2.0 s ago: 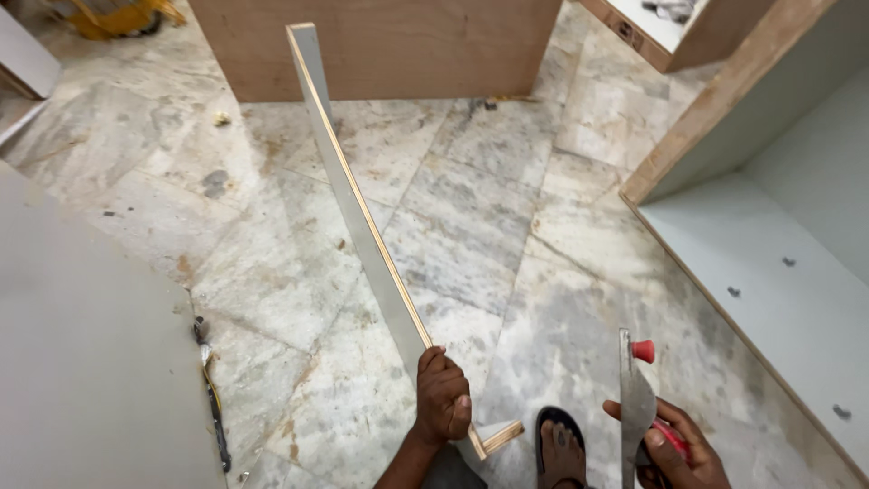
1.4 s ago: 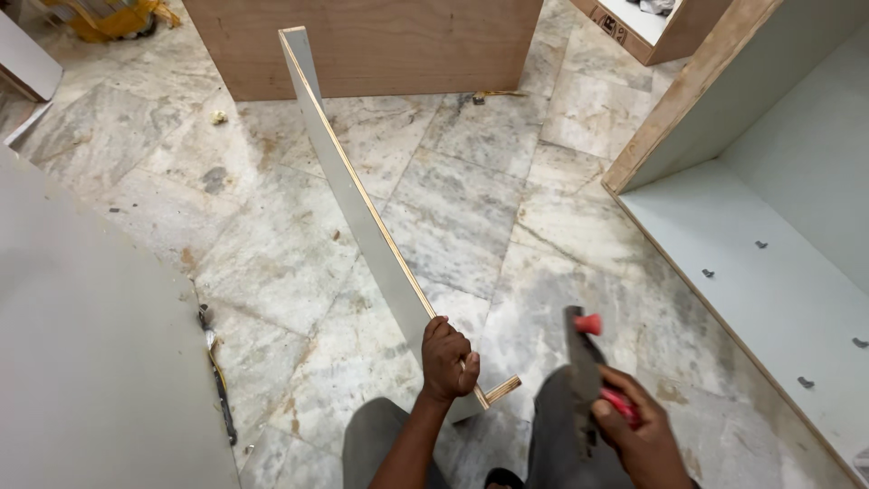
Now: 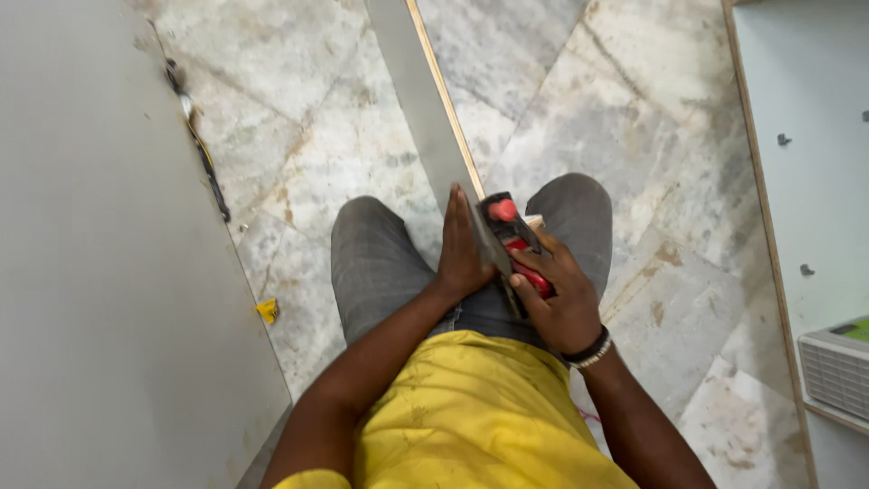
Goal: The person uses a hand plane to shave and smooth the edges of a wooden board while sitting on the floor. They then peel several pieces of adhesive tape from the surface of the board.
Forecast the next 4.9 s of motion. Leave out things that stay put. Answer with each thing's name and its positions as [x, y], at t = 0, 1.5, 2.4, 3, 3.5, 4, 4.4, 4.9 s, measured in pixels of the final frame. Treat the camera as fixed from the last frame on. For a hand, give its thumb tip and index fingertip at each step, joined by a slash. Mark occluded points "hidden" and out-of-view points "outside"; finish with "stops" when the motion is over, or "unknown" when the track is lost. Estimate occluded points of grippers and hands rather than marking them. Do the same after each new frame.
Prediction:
grey laminated plywood board: [407, 68] [380, 12] outside outside outside outside outside [495, 80]
hand plane with red handles: [508, 250] [433, 79] [448, 80] outside [496, 7] [699, 200] [746, 223] [789, 244]
left hand: [513, 255]/[459, 198] [512, 258]/[451, 184] [514, 199]/[451, 165] [511, 194]/[451, 164] [491, 219]/[440, 149] [475, 191]/[476, 140] [562, 173]/[564, 124] [628, 299]/[641, 275]
right hand: [514, 276]/[518, 248] [428, 98]/[431, 76] [441, 103]/[446, 80] outside [507, 10]/[504, 3] [723, 219]/[718, 199] [767, 252]/[761, 227] [818, 277]/[802, 258]

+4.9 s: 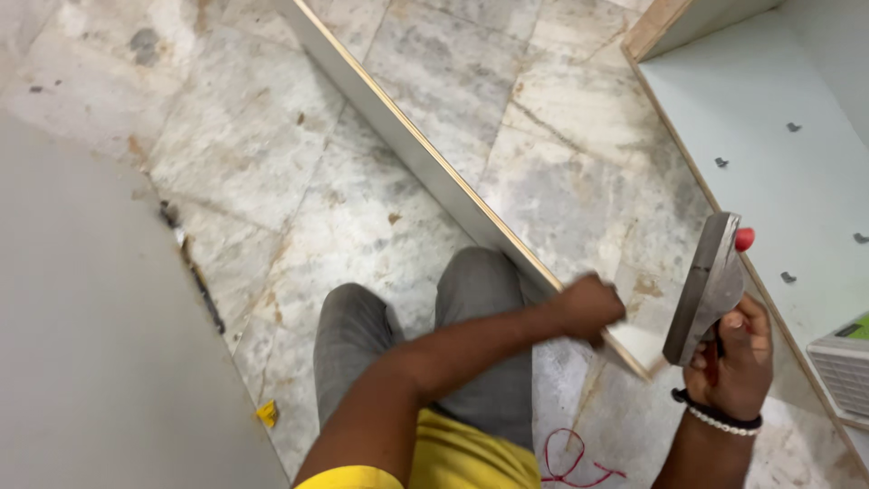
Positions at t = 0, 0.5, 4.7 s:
grey laminated plywood board: [434, 177] [508, 249] hidden
hand plane with red handles: [709, 285] [672, 252] [473, 127]
left hand: [598, 352]/[604, 327] [599, 325]/[605, 301] unknown
right hand: [739, 313]/[726, 295] [704, 275]/[692, 254] [478, 157]/[474, 132]

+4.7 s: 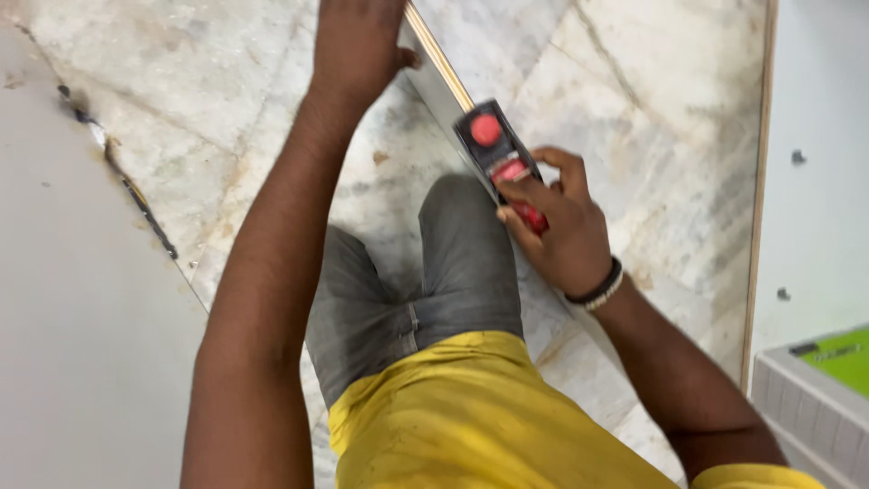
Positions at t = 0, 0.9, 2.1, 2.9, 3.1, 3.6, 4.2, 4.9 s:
grey laminated plywood board: hidden [515, 211] [510, 185] [497, 157] [492, 150] [501, 169] [507, 179] [508, 169]
hand plane with red handles: [506, 170] [553, 205] [564, 215] outside outside [554, 200] [478, 69] outside
right hand: [501, 217]/[505, 183] [550, 244]/[555, 217] [558, 246]/[566, 220] outside outside [548, 241]/[549, 211] [479, 119]/[484, 84] outside

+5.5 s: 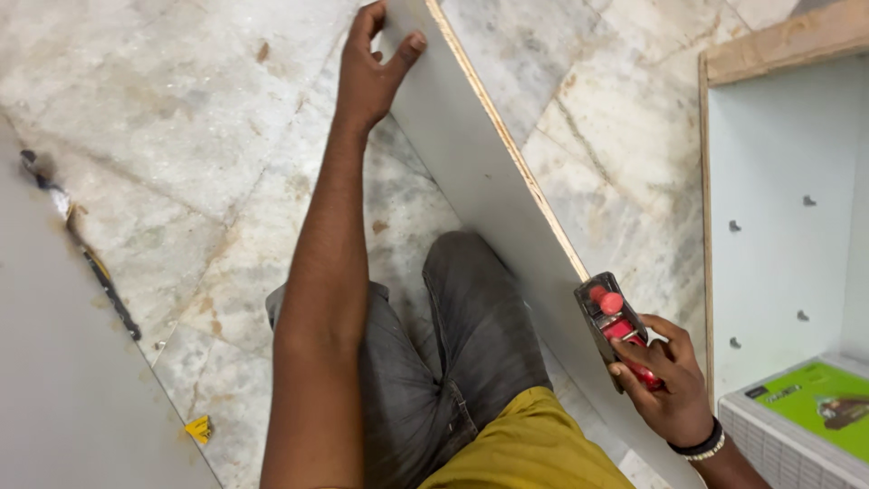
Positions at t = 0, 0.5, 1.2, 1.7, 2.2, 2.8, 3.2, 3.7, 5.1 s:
grey laminated plywood board: [536, 258] [527, 271] [530, 248] [545, 275] [522, 271] [521, 254] [527, 248] [538, 262] [516, 272]
hand plane with red handles: [618, 330] [548, 212] outside [620, 348] [544, 220] outside [448, 36] [620, 339] [518, 201]
left hand: [422, 43]/[393, 5] [423, 41]/[391, 5] [416, 36]/[392, 1] [406, 52]/[385, 6] [372, 44]/[374, 4] [369, 30]/[374, 0] [370, 30]/[381, 4] [374, 38]/[381, 5] [360, 40]/[357, 10]
right hand: [607, 364]/[611, 338] [542, 254]/[549, 227] outside [608, 380]/[614, 353] [538, 265]/[543, 238] outside [456, 98]/[457, 60] [610, 376]/[616, 349] [519, 245]/[519, 213]

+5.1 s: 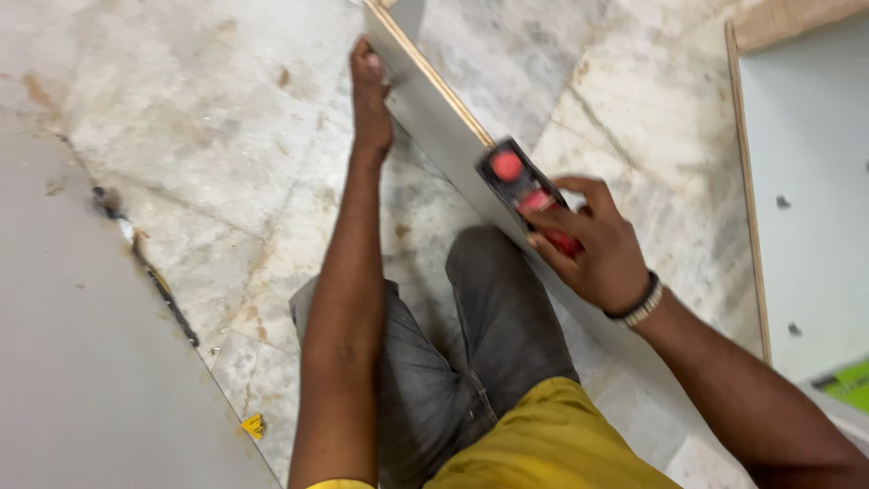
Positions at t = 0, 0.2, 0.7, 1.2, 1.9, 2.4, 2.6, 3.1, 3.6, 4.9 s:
grey laminated plywood board: [540, 269] [547, 251] [550, 238] [548, 246] [569, 256] [583, 279] [586, 285] [594, 296] [601, 293] [601, 293]
hand plane with red handles: [530, 200] [453, 95] [456, 97] [420, 64] [707, 228] [753, 310] [759, 322] [767, 326] [759, 318] [747, 310]
left hand: [372, 63]/[369, 34] [381, 61]/[376, 37] [386, 62]/[387, 46] [395, 67]/[383, 47] [582, 180]/[567, 125] [603, 191]/[556, 153] [611, 192]/[570, 155] [608, 191]/[576, 176] [622, 332]/[662, 284] [494, 205]/[461, 148]
right hand: [534, 242]/[531, 211] [462, 144]/[457, 110] [456, 136]/[451, 101] [420, 93]/[415, 58] [688, 251]/[707, 235] [716, 334]/[742, 326] [725, 335]/[751, 329] [732, 334]/[760, 329] [728, 331]/[757, 325] [722, 329]/[746, 319]

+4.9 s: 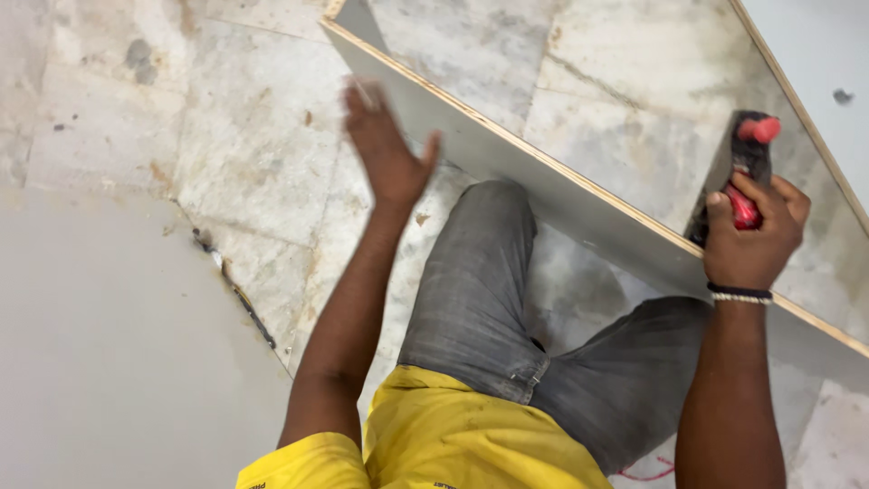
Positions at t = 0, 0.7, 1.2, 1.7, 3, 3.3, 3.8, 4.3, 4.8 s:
left hand: [445, 138]/[386, 86] [387, 93]/[340, 33] [384, 79]/[334, 11] [439, 118]/[386, 44] [424, 92]/[419, 79] [427, 85]/[417, 80] [421, 85]/[414, 81] [418, 85]/[409, 85] [423, 91]/[416, 80]

